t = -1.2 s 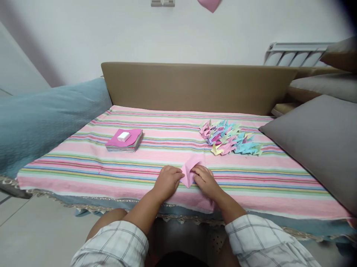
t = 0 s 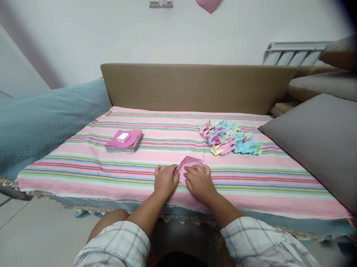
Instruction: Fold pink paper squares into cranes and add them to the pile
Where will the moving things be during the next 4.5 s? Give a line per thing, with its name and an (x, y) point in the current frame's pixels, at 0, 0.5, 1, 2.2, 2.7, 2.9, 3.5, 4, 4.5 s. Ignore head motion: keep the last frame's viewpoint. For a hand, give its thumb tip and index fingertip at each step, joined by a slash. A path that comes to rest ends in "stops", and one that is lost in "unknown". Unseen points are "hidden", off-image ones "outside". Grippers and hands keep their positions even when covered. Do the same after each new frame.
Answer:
left hand: (178, 173)/(179, 167) (176, 177)/(179, 168) (175, 181)/(183, 181) (179, 176)/(185, 169) (180, 176)/(184, 174) (179, 179)/(184, 178) (183, 185)/(184, 178) stops
right hand: (186, 179)/(182, 177) (188, 179)/(184, 178) (189, 178)/(187, 179) (190, 177)/(194, 185) (195, 181)/(189, 181) (195, 183)/(189, 183) (190, 179)/(192, 186) (189, 179)/(190, 186) (192, 177)/(189, 184)

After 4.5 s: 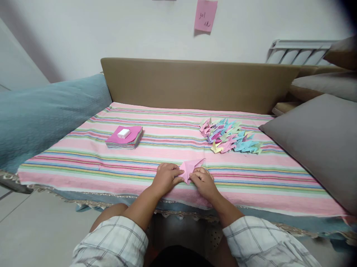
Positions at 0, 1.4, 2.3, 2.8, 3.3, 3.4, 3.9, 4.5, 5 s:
right hand: (192, 174)/(188, 180) (188, 179)/(187, 179) stops

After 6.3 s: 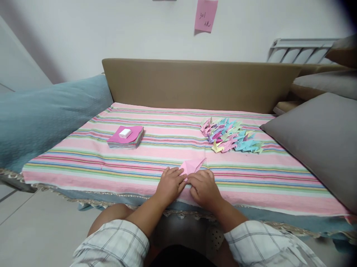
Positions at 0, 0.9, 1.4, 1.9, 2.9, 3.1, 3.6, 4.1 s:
left hand: (185, 182)/(188, 177) (175, 169)/(180, 165) (184, 182)/(186, 171) (190, 180)/(182, 175) (181, 173)/(180, 177) (181, 174)/(180, 177) (190, 186)/(190, 172) (189, 191)/(191, 175)
right hand: (193, 185)/(188, 184) (192, 185)/(185, 184) (204, 175)/(198, 176) (195, 180)/(184, 173) (192, 171)/(188, 164) (192, 174)/(187, 163) (196, 168)/(190, 162) (200, 168)/(192, 168)

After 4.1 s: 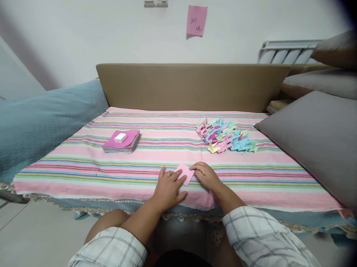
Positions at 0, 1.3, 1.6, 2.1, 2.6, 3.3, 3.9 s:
pink folded origami paper: (186, 174) (182, 174) (183, 174) (183, 176) (177, 174) stops
left hand: (187, 194)/(188, 177) (183, 197)/(188, 183) (183, 196)/(188, 183) (182, 189)/(182, 184) (171, 180)/(171, 169) (169, 176)/(173, 166) (173, 177)/(174, 172)
right hand: (196, 170)/(189, 170) (189, 172)/(181, 164) (191, 172)/(184, 169) (189, 174)/(186, 175) (187, 176)/(184, 174) (184, 177)/(182, 175) (184, 177)/(180, 173)

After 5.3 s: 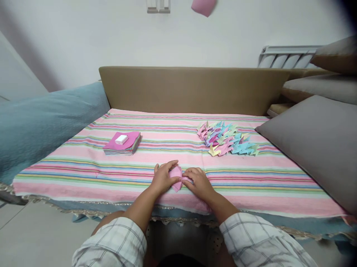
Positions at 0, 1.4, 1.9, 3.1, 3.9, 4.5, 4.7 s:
left hand: (179, 178)/(178, 162) (181, 183)/(180, 184) (184, 184)/(185, 172) (181, 182)/(177, 180) (176, 182)/(177, 180) (173, 183)/(176, 182) (176, 186)/(177, 183)
right hand: (183, 181)/(181, 176) (185, 180)/(182, 177) (185, 180)/(183, 173) (188, 173)/(186, 172) stops

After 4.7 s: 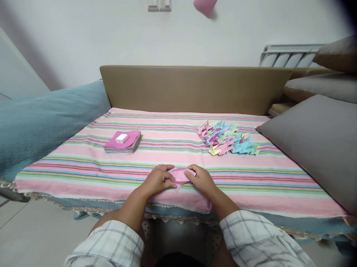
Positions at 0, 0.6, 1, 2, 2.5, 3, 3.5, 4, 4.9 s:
left hand: (176, 185)/(176, 182) (177, 181)/(173, 182) (180, 182)/(184, 183) (182, 181)/(179, 182) (179, 177)/(175, 180) (176, 178)/(173, 178) (176, 179)/(173, 178) (178, 181)/(173, 178) (174, 177)/(172, 179)
right hand: (187, 172)/(186, 171) (187, 171)/(186, 172) (190, 170)/(185, 163) (190, 184)/(188, 183) (188, 179)/(190, 181) (185, 179)/(189, 181) (184, 181)/(188, 181) (182, 180)/(184, 181) (183, 182)/(185, 183)

